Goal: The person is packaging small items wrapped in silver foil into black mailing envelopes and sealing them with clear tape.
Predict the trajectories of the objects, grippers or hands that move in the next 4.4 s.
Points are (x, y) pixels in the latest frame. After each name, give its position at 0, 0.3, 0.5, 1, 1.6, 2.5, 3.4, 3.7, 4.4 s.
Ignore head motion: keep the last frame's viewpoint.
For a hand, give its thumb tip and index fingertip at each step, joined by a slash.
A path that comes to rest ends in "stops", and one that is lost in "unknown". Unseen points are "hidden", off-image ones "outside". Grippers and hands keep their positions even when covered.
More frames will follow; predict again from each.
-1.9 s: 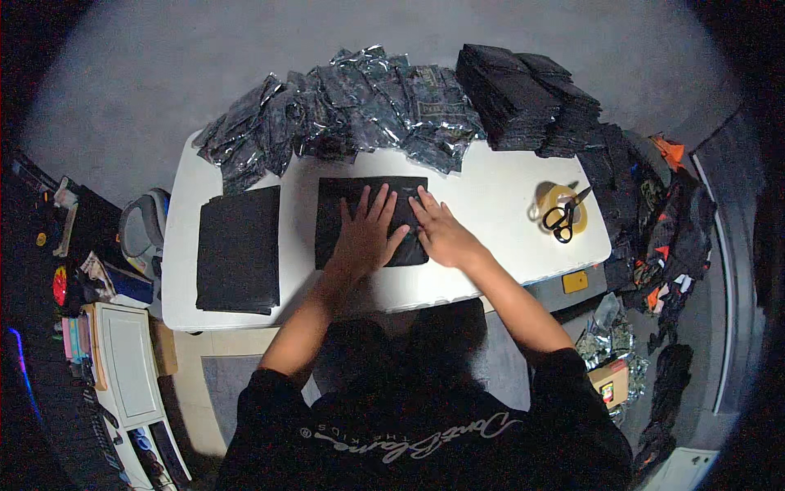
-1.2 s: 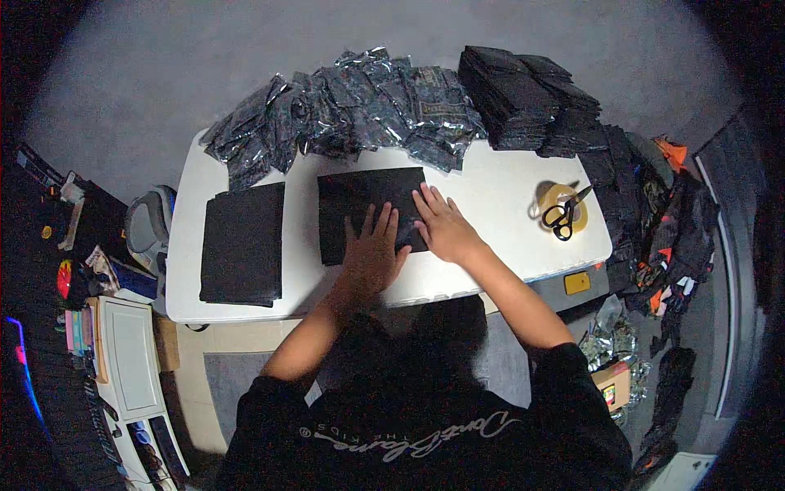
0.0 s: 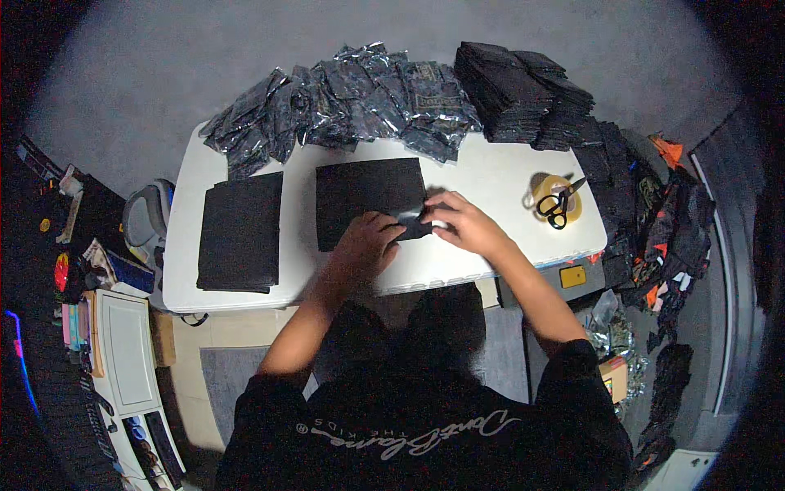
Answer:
left hand: (395, 249)/(400, 226) (404, 241)/(409, 216) (402, 238)/(409, 216) (425, 242)/(425, 217) (425, 236)/(423, 227) (431, 234)/(422, 230) (420, 237)/(416, 235) (417, 239)/(419, 229) (380, 232)/(392, 217)
right hand: (437, 228)/(429, 216) (438, 226)/(435, 220) (437, 227)/(432, 210) (441, 233)/(441, 221) (439, 230)/(441, 220) (438, 233)/(447, 224) (441, 233)/(444, 223) (440, 231)/(444, 224) (431, 230)/(425, 219)

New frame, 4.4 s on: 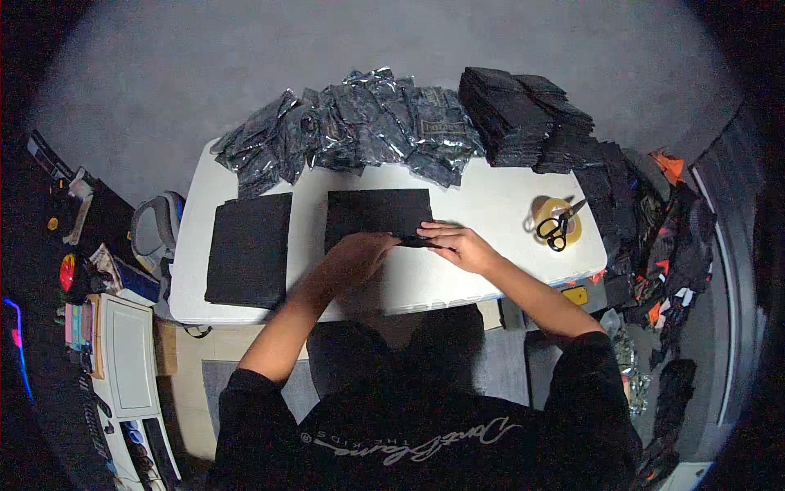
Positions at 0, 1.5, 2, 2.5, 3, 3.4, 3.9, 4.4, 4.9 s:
black plastic mailing envelope: (379, 218) (369, 226) (370, 227) (368, 228) (368, 231) (365, 232) (361, 238) stops
left hand: (382, 255)/(394, 240) (327, 238)/(323, 239) (333, 230)/(327, 232) (332, 232)/(324, 236) (326, 231)/(322, 235) (321, 239)/(314, 229) (319, 253)/(317, 241) (315, 261)/(310, 246) (376, 288)/(370, 263)
right hand: (431, 253)/(425, 242) (420, 229)/(432, 236) (420, 225)/(424, 231) (421, 223)/(429, 233) (419, 218)/(426, 227) (416, 217)/(423, 226) (411, 223)/(421, 230) stops

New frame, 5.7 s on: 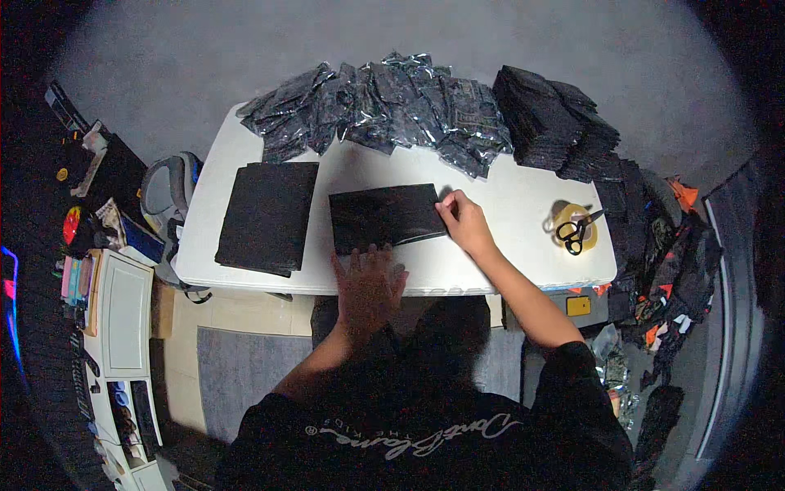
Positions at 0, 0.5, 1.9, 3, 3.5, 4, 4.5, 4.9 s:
black plastic mailing envelope: (386, 217) (387, 218) (393, 193) (396, 195) (394, 196) (394, 196) (396, 196) (397, 210)
left hand: (404, 274)/(385, 247) (402, 275)/(384, 247) (396, 232)/(393, 197) (371, 202)/(368, 192) (373, 210)/(371, 200) (371, 219)/(368, 208) (379, 231)/(376, 221) (365, 258)/(371, 241)
right hand: (441, 208)/(449, 207) (419, 260)/(428, 226) (413, 247)/(429, 212) (435, 223)/(441, 200) (446, 203)/(448, 192) (450, 203)/(444, 200) (452, 224)/(455, 221) (456, 244)/(458, 241)

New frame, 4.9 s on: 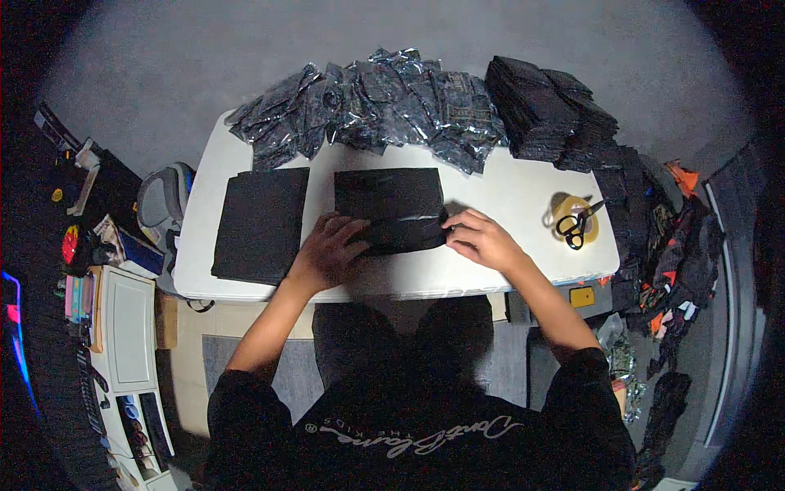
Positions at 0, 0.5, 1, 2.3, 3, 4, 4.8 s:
left hand: (361, 263)/(366, 246) (356, 253)/(362, 242) (358, 264)/(358, 254) (349, 212)/(338, 213) (345, 208)/(339, 208) (345, 218)/(341, 209) (416, 257)/(404, 228)
right hand: (453, 245)/(454, 241) (453, 235)/(459, 222) (455, 240)/(451, 232) (444, 200)/(443, 196) stops

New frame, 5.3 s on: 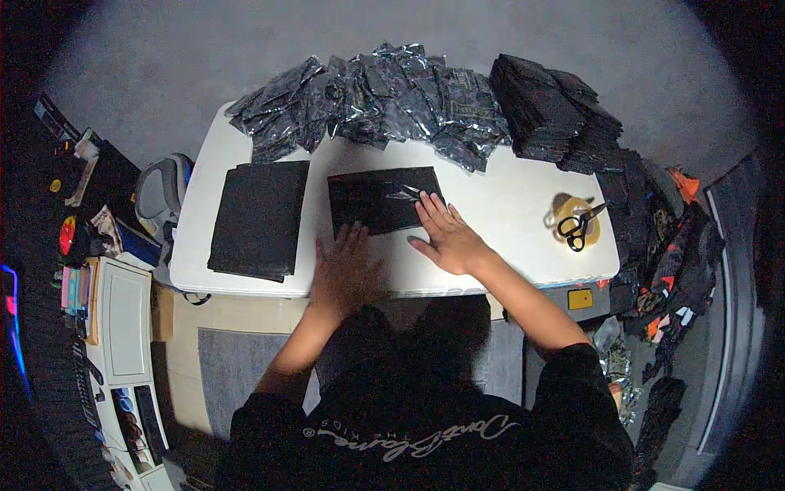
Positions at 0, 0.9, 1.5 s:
left hand: (380, 264)/(364, 232) (387, 297)/(384, 289) (400, 202)/(409, 183)
right hand: (413, 243)/(421, 203) (410, 251)/(416, 203) (408, 267)/(406, 218)

